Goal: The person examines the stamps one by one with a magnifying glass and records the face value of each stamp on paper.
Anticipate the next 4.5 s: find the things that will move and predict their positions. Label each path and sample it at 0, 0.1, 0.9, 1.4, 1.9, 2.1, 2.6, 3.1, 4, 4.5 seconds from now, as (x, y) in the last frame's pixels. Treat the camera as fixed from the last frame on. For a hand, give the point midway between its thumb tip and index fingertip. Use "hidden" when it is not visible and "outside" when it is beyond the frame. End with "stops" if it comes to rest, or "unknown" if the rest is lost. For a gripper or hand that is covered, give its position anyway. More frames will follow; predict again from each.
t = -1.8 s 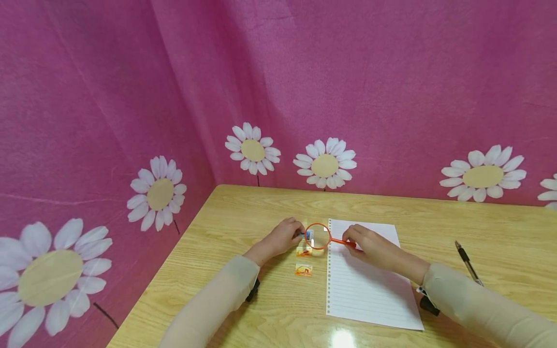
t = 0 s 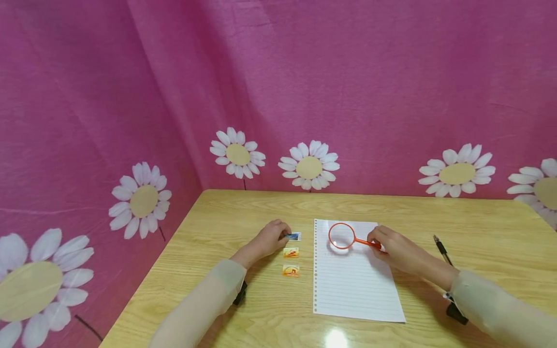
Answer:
orange magnifying glass: (353, 240) (356, 240) (380, 243) (395, 246) (407, 250) (411, 251) (417, 249) (421, 246) (420, 251) (415, 255)
right hand: (370, 243) (373, 244) (391, 246) (411, 252) (423, 257) (427, 258) (430, 258) (432, 257) (429, 265) (420, 272)

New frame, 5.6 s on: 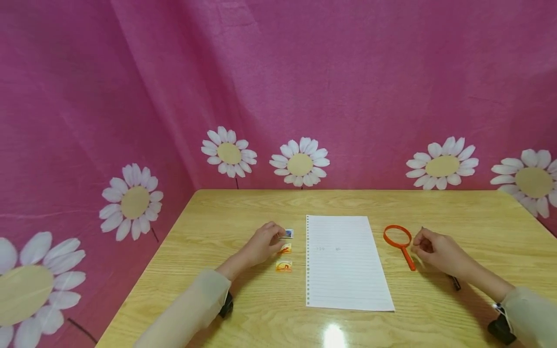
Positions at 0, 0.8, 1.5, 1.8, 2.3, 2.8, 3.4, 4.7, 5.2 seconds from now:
black pen: (440, 257) (440, 257) (440, 259) (440, 259) (442, 259) (445, 256) (445, 255) (477, 222) hidden
left hand: (289, 237) (309, 269) (314, 284) (314, 287) stops
right hand: (412, 245) (415, 236) (422, 235) (422, 235) (425, 234) (423, 232) (434, 236) (438, 223) unknown

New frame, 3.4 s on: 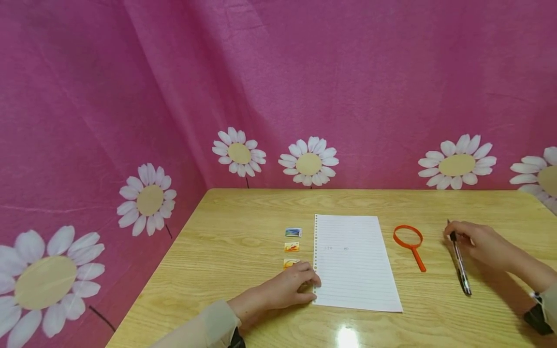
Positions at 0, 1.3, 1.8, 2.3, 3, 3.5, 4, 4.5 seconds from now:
black pen: (459, 257) (492, 223) hidden hidden (434, 229) (410, 230) (401, 230) (396, 232)
right hand: (447, 237) (450, 223) unknown

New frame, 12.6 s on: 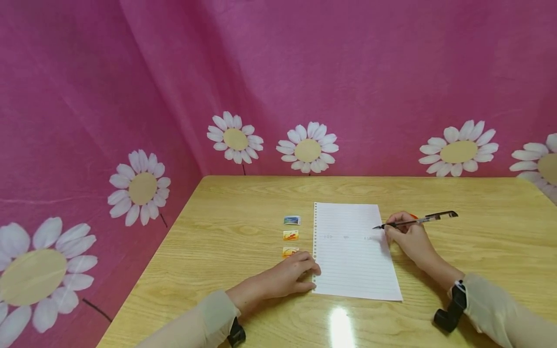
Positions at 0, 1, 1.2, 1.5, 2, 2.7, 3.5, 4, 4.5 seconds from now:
black pen: (415, 221) (444, 223) (453, 224) (469, 225) (488, 229) (491, 224) (490, 228) (474, 239) (454, 239)
right hand: (385, 224) (408, 223) (416, 223) (428, 224) (445, 224) (447, 215) (463, 210) (457, 211) (439, 214)

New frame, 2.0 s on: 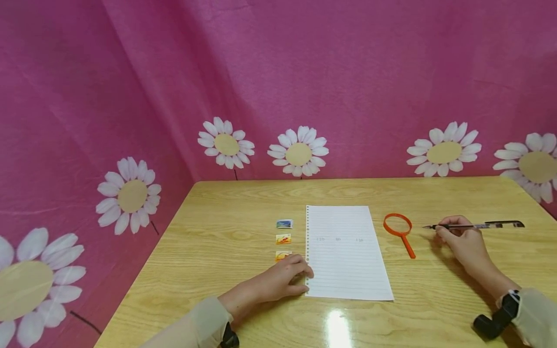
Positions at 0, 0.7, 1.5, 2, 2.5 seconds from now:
black pen: (473, 226) (476, 221) (475, 226) (461, 237) (442, 238)
right hand: (433, 223) (435, 214) (449, 208) (444, 210) (427, 213)

